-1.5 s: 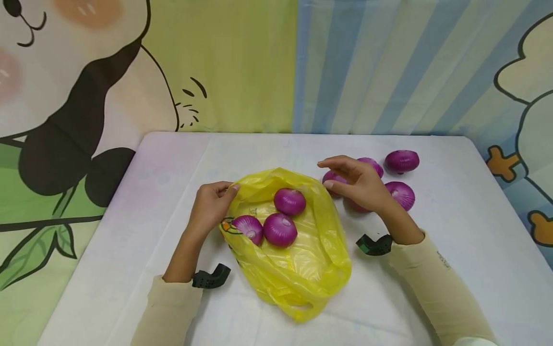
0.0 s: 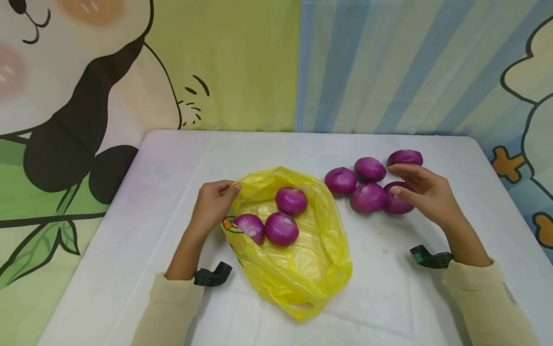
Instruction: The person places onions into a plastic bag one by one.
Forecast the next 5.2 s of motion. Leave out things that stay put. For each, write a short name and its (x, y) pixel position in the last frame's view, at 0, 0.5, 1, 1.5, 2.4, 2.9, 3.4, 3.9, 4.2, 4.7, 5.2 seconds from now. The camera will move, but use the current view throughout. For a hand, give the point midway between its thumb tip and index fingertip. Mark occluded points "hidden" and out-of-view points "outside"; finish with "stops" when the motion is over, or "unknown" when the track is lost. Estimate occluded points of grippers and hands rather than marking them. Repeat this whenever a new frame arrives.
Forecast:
red onion: (397, 199) (397, 199) (397, 199) (401, 197) (404, 183) (387, 178) (365, 176) (338, 176) (326, 177) (294, 187) (275, 197)
right hand: (393, 180) (407, 182) (400, 189) (398, 191) (402, 177) (384, 171) (363, 168) (336, 169) (323, 171) (289, 181) (267, 193)

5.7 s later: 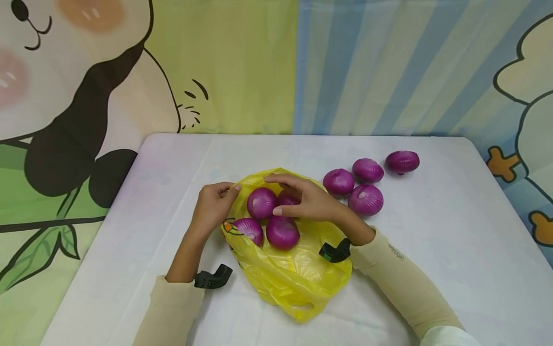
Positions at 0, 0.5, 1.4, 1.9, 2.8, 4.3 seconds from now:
right hand: (267, 197) (275, 196) (306, 197) (331, 191) (379, 188) (360, 197)

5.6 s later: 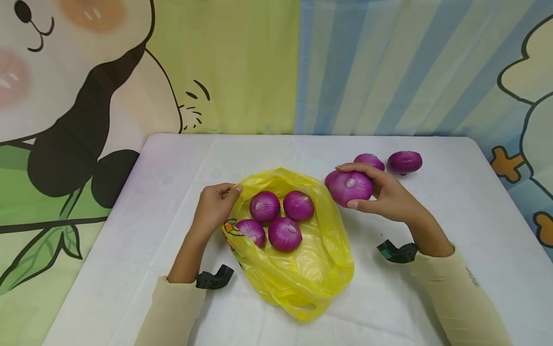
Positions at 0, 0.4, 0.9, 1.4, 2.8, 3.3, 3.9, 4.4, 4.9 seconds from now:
red onion: (352, 188) (327, 193) (301, 198) (291, 203) (283, 210) stops
right hand: (343, 187) (321, 193) (292, 197) (281, 203) (290, 193) (320, 176) (338, 167) (339, 168) (337, 172)

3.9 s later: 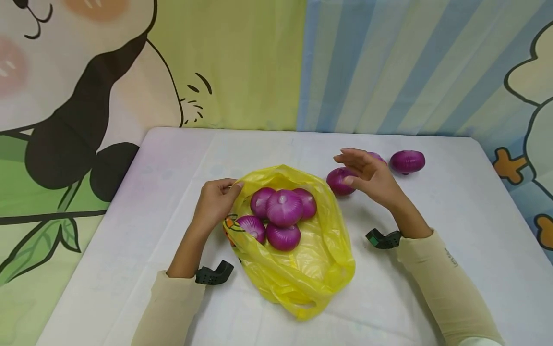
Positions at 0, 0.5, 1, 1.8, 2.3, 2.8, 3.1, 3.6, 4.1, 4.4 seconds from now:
red onion: (340, 181) (340, 181) (340, 181) (343, 181) (345, 176) (341, 173) (335, 171) (329, 169) (322, 168) (308, 171)
right hand: (341, 165) (342, 166) (340, 170) (336, 179) (339, 172) (336, 168) (331, 167) (326, 165) (318, 163) (303, 167)

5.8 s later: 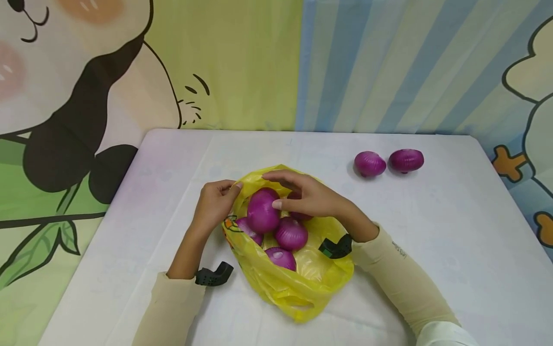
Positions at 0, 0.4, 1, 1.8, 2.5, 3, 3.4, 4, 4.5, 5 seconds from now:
red onion: (370, 163) (370, 163) (370, 163) (370, 163) (370, 163) (370, 163) (370, 163) (368, 159) (361, 162) (358, 156)
right hand: (267, 192) (276, 186) (300, 173) (339, 165) (368, 150) (369, 149) (365, 149) (358, 158) (353, 161) (348, 155)

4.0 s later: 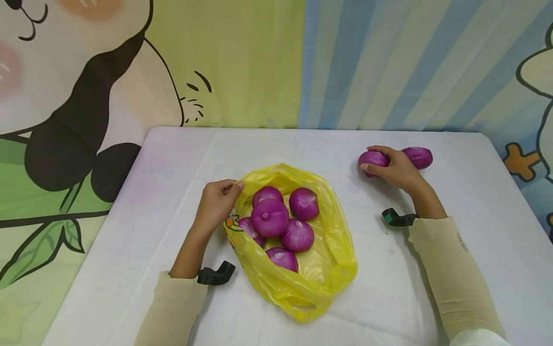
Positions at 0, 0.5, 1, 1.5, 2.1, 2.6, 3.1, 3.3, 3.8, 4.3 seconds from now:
red onion: (372, 161) (366, 163) (362, 157) (357, 157) (338, 155) (313, 158) (294, 167) (283, 176) (282, 186) (282, 186)
right hand: (363, 157) (358, 159) (353, 153) (348, 149) (330, 150) (306, 153) (283, 164) (274, 173) (274, 184) (289, 173)

